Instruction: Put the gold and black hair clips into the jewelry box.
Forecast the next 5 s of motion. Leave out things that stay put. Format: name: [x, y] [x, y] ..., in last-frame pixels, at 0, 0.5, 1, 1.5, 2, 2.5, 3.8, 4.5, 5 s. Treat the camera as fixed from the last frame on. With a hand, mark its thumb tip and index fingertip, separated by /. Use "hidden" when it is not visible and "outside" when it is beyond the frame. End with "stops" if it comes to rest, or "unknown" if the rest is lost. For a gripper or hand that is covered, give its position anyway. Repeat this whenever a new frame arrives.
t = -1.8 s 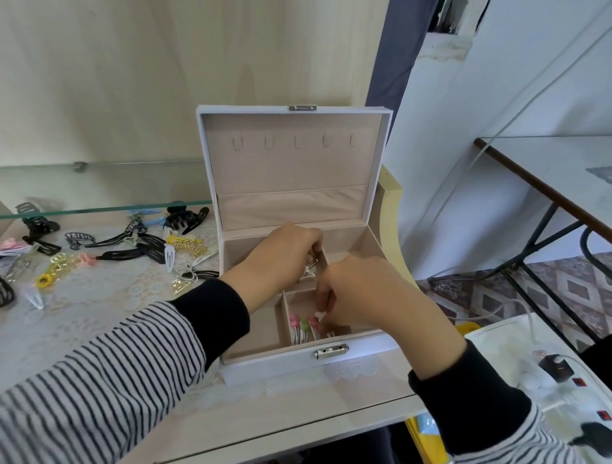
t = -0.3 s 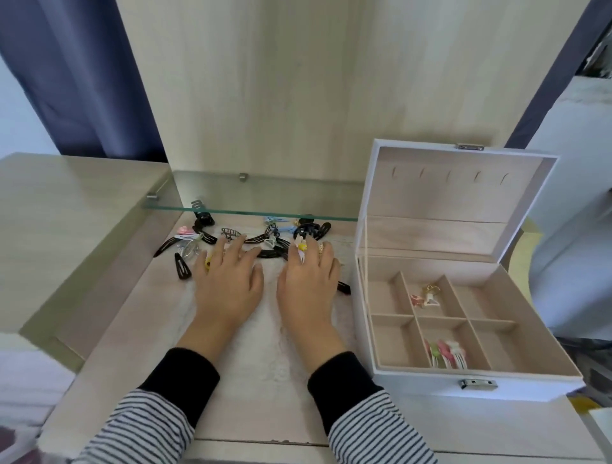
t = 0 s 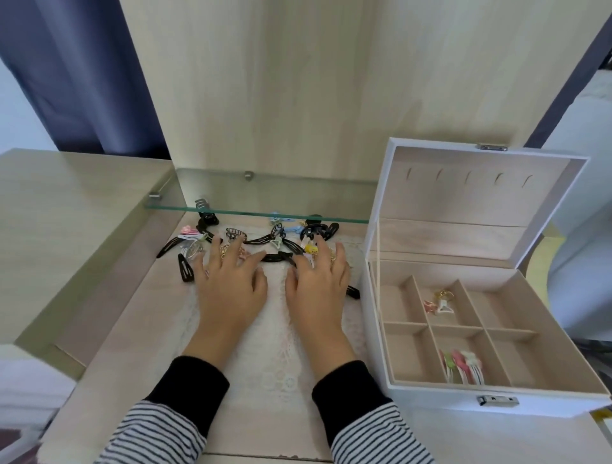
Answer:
black snap hair clip: [275, 253] [275, 253] [265, 251] [288, 219] [404, 270] [395, 344] [395, 363] [399, 360] [402, 358]
black snap hair clip: hidden [289, 263] [290, 251] [350, 193] [446, 262] [420, 348] [418, 363] [416, 359] [416, 359]
left hand: [256, 272]/[258, 258] [255, 263]/[254, 266] [252, 247]/[256, 241] [273, 210]/[278, 201] [413, 248]/[417, 247] [413, 305]/[410, 310] [405, 319]/[404, 301] [408, 325]/[414, 320] [438, 309]/[426, 301]
right hand: [295, 272]/[299, 267] [291, 270]/[303, 266] [288, 257]/[290, 254] [362, 200]/[346, 196] [470, 245]/[465, 244] [427, 325]/[423, 320] [423, 327]/[433, 340] [422, 316]/[421, 324] [426, 293]/[420, 295]

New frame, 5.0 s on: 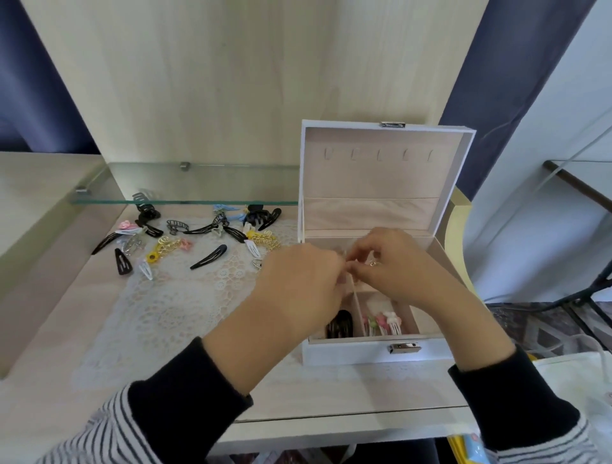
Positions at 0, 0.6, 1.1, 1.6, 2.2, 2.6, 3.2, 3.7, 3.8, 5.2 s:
black snap hair clip: [209, 256] [209, 256] [209, 256] [210, 268] [207, 245] [277, 234] [334, 288] [323, 317] [319, 323] hidden
looped metal hair clip: hidden hidden hidden hidden [231, 230] [301, 216] [412, 246] [398, 270] stops
left hand: [349, 274]/[342, 269] [198, 245]/[201, 233] [209, 261]/[213, 246] [217, 269]/[205, 275] [207, 222]/[211, 234] [277, 209]/[282, 201] [335, 268]/[339, 269] [319, 273]/[325, 278] [317, 278]/[323, 283] [336, 294]/[324, 293]
right hand: [343, 262]/[339, 265] [241, 243]/[239, 220] [252, 262]/[263, 249] [253, 267]/[257, 261] [237, 228]/[238, 224] [300, 202]/[305, 207] [413, 239]/[417, 239] [407, 262]/[408, 262] [409, 263]/[406, 262] [411, 252]/[413, 269]

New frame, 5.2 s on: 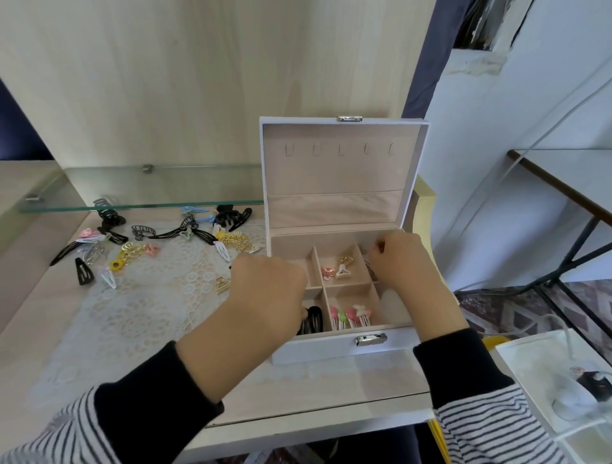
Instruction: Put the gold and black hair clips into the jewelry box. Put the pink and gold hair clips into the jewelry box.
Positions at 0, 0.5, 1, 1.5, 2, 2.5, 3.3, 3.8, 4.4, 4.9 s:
white snap hair clip: [109, 278] [109, 278] [109, 278] [108, 275] [108, 272] [107, 268] [335, 264] [341, 290] [361, 312] [364, 319]
small gold claw clip: [223, 284] [223, 284] hidden hidden hidden [157, 259] [340, 240] [345, 269] [345, 260] [344, 261]
left hand: [304, 290]/[293, 289] [177, 222]/[186, 205] [116, 282]/[90, 256] [105, 279]/[103, 271] [107, 280]/[101, 272] [113, 267]/[109, 259] [344, 260]/[335, 252] [349, 276]/[345, 269] [369, 295]/[359, 292] [385, 302]/[372, 289]
right hand: [379, 244]/[382, 261] [257, 222]/[254, 203] [196, 287]/[203, 266] [206, 294]/[212, 281] [210, 296]/[211, 283] [173, 265]/[157, 248] [343, 245]/[338, 233] [347, 274]/[343, 266] [341, 249]/[338, 254] [339, 246]/[336, 250]

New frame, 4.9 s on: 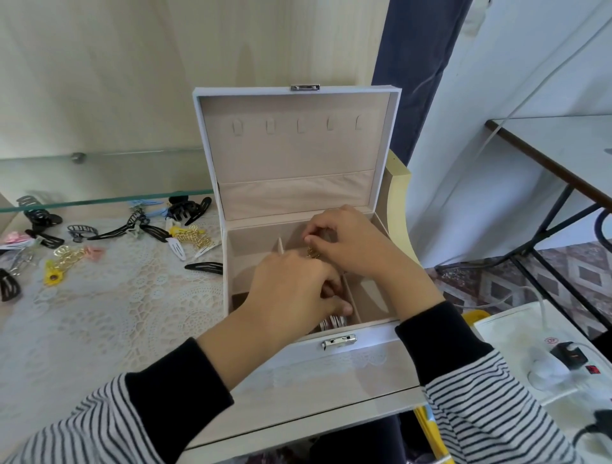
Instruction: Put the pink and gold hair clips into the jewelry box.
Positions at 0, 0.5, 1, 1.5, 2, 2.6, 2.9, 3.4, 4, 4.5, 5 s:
small gold claw clip: [313, 253] [312, 270] stops
gold chain-link hair clip: [69, 255] [69, 255] [69, 255] [69, 255] [75, 253] [70, 248] [88, 224] [212, 198] [278, 222] [337, 241] [360, 249]
small pink claw clip: [94, 253] [94, 253] [94, 253] [94, 253] [92, 251] [85, 240] [101, 211] [288, 231] [295, 256] hidden hidden
left hand: [357, 298]/[343, 282] [268, 237]/[276, 233] [100, 268]/[104, 250] [47, 272]/[37, 252] [52, 254]/[56, 250] [42, 243]/[52, 243] [66, 217]/[72, 214] [195, 189]/[202, 189] [265, 213]/[269, 214] [332, 228]/[333, 231] [355, 235]/[360, 241]
right hand: [306, 237]/[303, 241] [302, 227]/[292, 223] [160, 242]/[158, 224] [96, 275]/[104, 252] [80, 260]/[96, 248] [79, 237]/[85, 232] [81, 214]/[81, 204] [286, 237]/[288, 231] [308, 245]/[293, 242] [381, 226]/[372, 209] [387, 225]/[377, 226]

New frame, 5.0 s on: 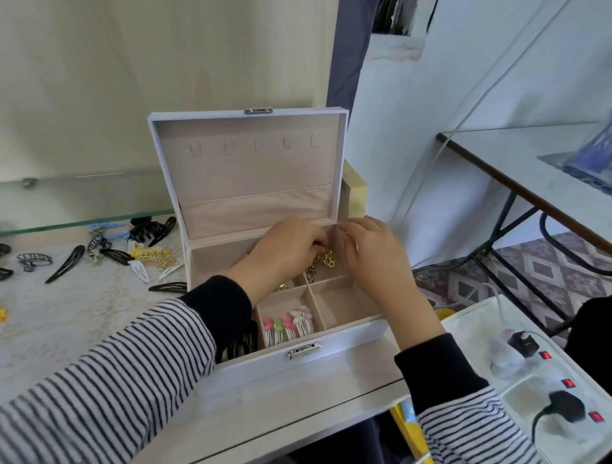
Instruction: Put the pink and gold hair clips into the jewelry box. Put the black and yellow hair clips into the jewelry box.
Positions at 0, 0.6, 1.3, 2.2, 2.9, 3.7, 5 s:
black snap hair clip: [66, 264] [66, 264] hidden [77, 287] [73, 307] [122, 260] [232, 334]
black snap hair clip: [168, 287] [168, 287] [168, 287] [168, 287] [137, 295] [185, 199] [245, 328]
left hand: [320, 246]/[325, 251] [290, 231]/[314, 225] [90, 283]/[94, 258] [69, 296]/[61, 288] [77, 291]/[73, 299] [111, 224]/[114, 219] [220, 302]/[229, 305]
right hand: [347, 235]/[340, 236] [352, 233]/[346, 231] [134, 264]/[127, 239] [154, 303]/[165, 276] [148, 304]/[157, 295] [195, 201]/[177, 196] [240, 310]/[235, 308]

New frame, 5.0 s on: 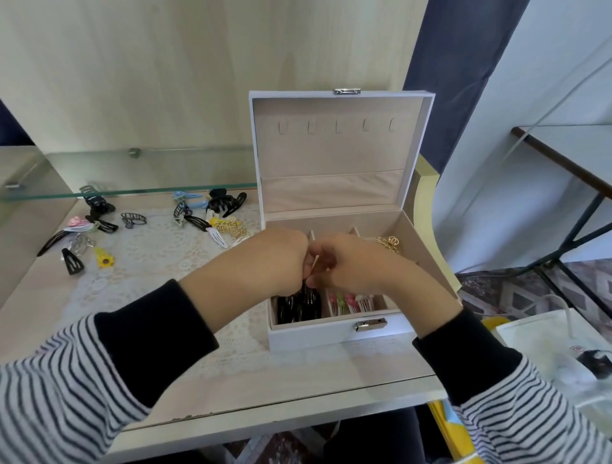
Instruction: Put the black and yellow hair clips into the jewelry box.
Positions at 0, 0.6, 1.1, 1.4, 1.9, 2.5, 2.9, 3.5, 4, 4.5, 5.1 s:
yellow flower snap clip: [103, 257] [103, 257] [103, 257] [103, 257] [103, 257] [103, 257] [133, 258] [141, 261] [144, 238] [275, 186] [385, 245]
white snap hair clip: [217, 237] [217, 237] [217, 237] [217, 237] [217, 237] [217, 237] [209, 235] [195, 231] [179, 227] [306, 191] [402, 250]
left hand: [291, 271]/[299, 275] [285, 266]/[284, 273] [290, 277]/[288, 260] [293, 236]/[292, 228] [139, 239]/[140, 222] [109, 273]/[107, 264] [117, 268]/[123, 265] [121, 269]/[126, 265] [128, 245]/[128, 238] [265, 184]/[273, 174] [387, 231]/[393, 228]
right hand: [309, 281]/[305, 278] [308, 280]/[304, 278] [304, 293]/[304, 283] [294, 248]/[293, 250] [192, 236]/[184, 209] [205, 267]/[211, 254] [198, 257]/[216, 241] [204, 273]/[200, 266] [183, 231]/[170, 221] [306, 190]/[296, 180] [408, 239]/[404, 238]

